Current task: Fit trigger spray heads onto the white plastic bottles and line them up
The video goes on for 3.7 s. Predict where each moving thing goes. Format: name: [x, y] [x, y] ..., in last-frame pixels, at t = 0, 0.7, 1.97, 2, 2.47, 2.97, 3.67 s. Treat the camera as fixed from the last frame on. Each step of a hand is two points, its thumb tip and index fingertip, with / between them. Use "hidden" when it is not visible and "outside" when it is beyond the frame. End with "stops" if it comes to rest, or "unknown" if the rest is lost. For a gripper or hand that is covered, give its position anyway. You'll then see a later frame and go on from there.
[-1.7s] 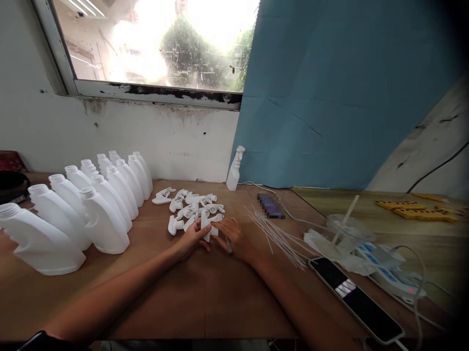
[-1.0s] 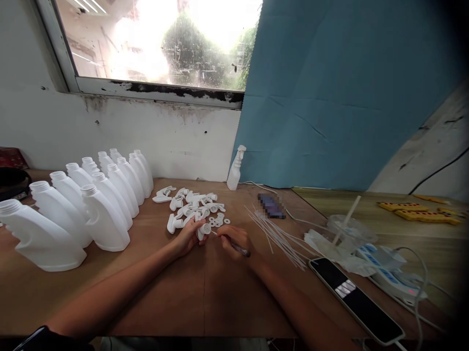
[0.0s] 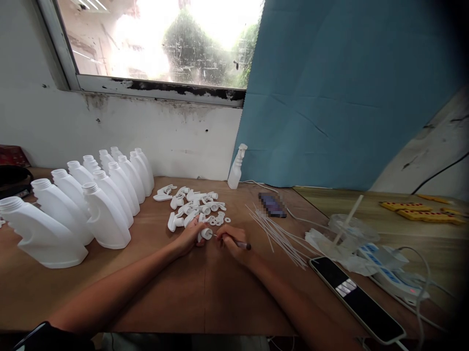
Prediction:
white plastic bottle: [234, 175] [234, 175] [234, 175] [234, 175] [234, 175] [239, 172] [231, 223]
white trigger spray head: [205, 234] [206, 241] [207, 234] [207, 233] [193, 241] stops
white trigger spray head: [243, 149] [243, 149] [243, 149] [243, 149] [243, 149] [246, 148] [268, 184]
thin gray screwdriver: [237, 243] [240, 237] [248, 219] [248, 219] [247, 222] [251, 219] hidden
left hand: [209, 226]/[206, 224] [211, 232]/[209, 229] [211, 235]/[209, 217] [211, 236]/[209, 217] [208, 220]/[204, 206] [244, 174]/[232, 165] [227, 201]/[234, 202]
right hand: [225, 236]/[219, 242] [227, 235]/[224, 242] [240, 211]/[231, 208] [242, 210]/[232, 208] [242, 210]/[232, 213] [247, 207]/[240, 211] [266, 199]/[255, 198]

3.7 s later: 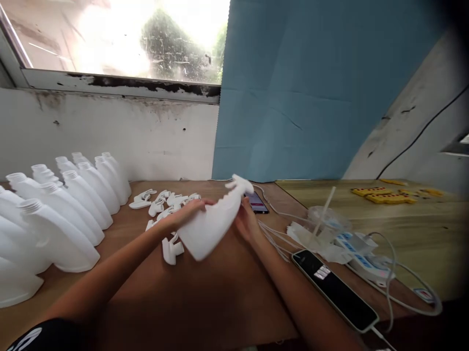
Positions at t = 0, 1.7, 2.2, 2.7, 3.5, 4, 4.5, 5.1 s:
white plastic bottle: [209, 228] [23, 280] [26, 275] [29, 271] stops
white trigger spray head: [241, 184] [252, 187] [242, 199] [238, 195] [182, 232] [170, 236] [171, 240] [173, 245]
thin gray screwdriver: hidden [271, 194] [249, 208] [244, 206] [207, 237] [217, 242] [215, 241] [212, 240]
left hand: [205, 204]/[214, 204] [57, 293]/outside unknown
right hand: [244, 198]/[235, 198] [254, 189]/[263, 197] [241, 202]/[242, 203] [239, 200]/[241, 194] [197, 236]/[193, 226] [204, 237]/[199, 231] unknown

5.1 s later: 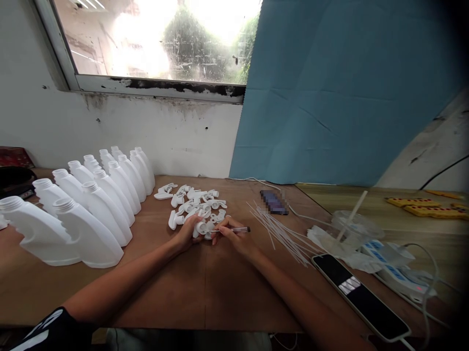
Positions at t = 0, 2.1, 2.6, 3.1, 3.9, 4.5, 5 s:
white trigger spray head: [203, 228] [196, 227] [195, 227] [187, 242] [217, 249] [210, 245] [211, 245]
thin gray screwdriver: [235, 230] [245, 222] stops
left hand: [203, 217]/[203, 225] [202, 224]/[204, 222] [200, 226]/[202, 226] [184, 253]/[194, 237] [210, 251]/[216, 244] [207, 254]/[211, 245] [204, 252]/[209, 243]
right hand: [221, 227]/[219, 232] [254, 210]/[243, 206] unknown

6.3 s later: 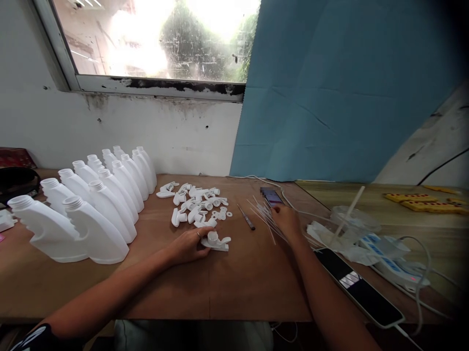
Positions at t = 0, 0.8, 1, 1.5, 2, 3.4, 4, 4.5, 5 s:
white plastic bottle: [97, 233] [97, 233] [97, 233] [97, 233] [97, 233] [97, 233] [178, 213] [178, 209] [182, 213]
white trigger spray head: [215, 242] [217, 244] [215, 243] [216, 243] [214, 243] [256, 201] [277, 194] [280, 199] [260, 208]
thin white dip tube: [268, 218] [239, 198] [232, 196] [231, 199] [231, 200] [241, 183] [239, 185] [241, 207] [232, 208]
left hand: [206, 248]/[215, 231] [209, 251]/[219, 238] [209, 252]/[220, 236] [208, 252]/[220, 236] [209, 251]/[218, 240] [112, 229]/[69, 211] [191, 222]/[196, 200] [191, 217]/[197, 201] [193, 222]/[205, 207]
right hand: [273, 209]/[270, 209] [226, 216]/[226, 223] [217, 222]/[221, 232] [216, 225]/[221, 236] [213, 233]/[216, 238] [258, 200]/[261, 198] [280, 196]/[279, 193] [278, 201]/[280, 199] [253, 209]/[257, 202]

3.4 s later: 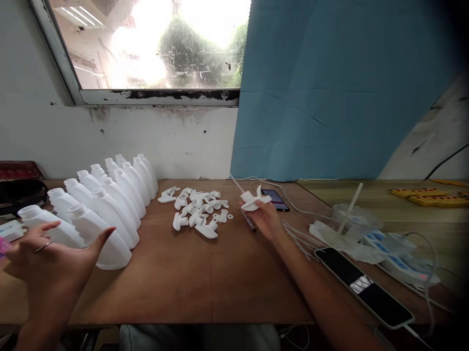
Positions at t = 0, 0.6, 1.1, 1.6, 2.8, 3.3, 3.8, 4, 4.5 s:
white plastic bottle: [102, 239] [177, 217] [178, 213] [181, 217] [188, 224] [188, 223] [187, 224] [187, 224] [194, 230]
white trigger spray head: [253, 202] [275, 194] [277, 200] [255, 210] [231, 221] [232, 221] [233, 221] [234, 220] [236, 218]
thin white dip tube: [237, 185] [237, 187] [240, 209] [231, 210] hidden hidden hidden hidden hidden
left hand: [113, 235]/[72, 218] [189, 225]/[194, 203] [190, 220]/[196, 204] [192, 226]/[203, 210] [202, 236]/[212, 219] [202, 236]/[212, 218] [204, 237]/[212, 219] [204, 235]/[212, 218] [210, 241]/[215, 219]
right hand: [255, 201]/[257, 198] [277, 196]/[276, 194] [276, 201]/[277, 199] [251, 210]/[255, 203] [225, 224]/[233, 216] [225, 227]/[231, 212] [225, 226]/[231, 215] [226, 224]/[231, 213] [227, 232]/[223, 210]

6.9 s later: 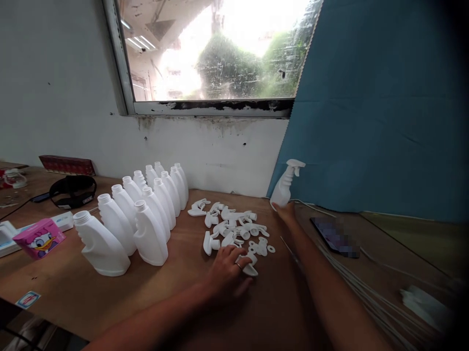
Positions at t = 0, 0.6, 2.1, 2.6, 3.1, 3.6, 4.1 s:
white trigger spray head: [247, 265] [248, 276] [252, 273] [251, 274] [255, 274] [256, 277] [257, 279]
thin white dip tube: hidden hidden hidden hidden hidden [322, 261] [359, 215]
left hand: [249, 282]/[255, 263] [252, 291]/[248, 285] [250, 281]/[252, 269] [249, 278]/[251, 273] [243, 276]/[252, 264] [245, 283]/[257, 272] [249, 285]/[255, 265]

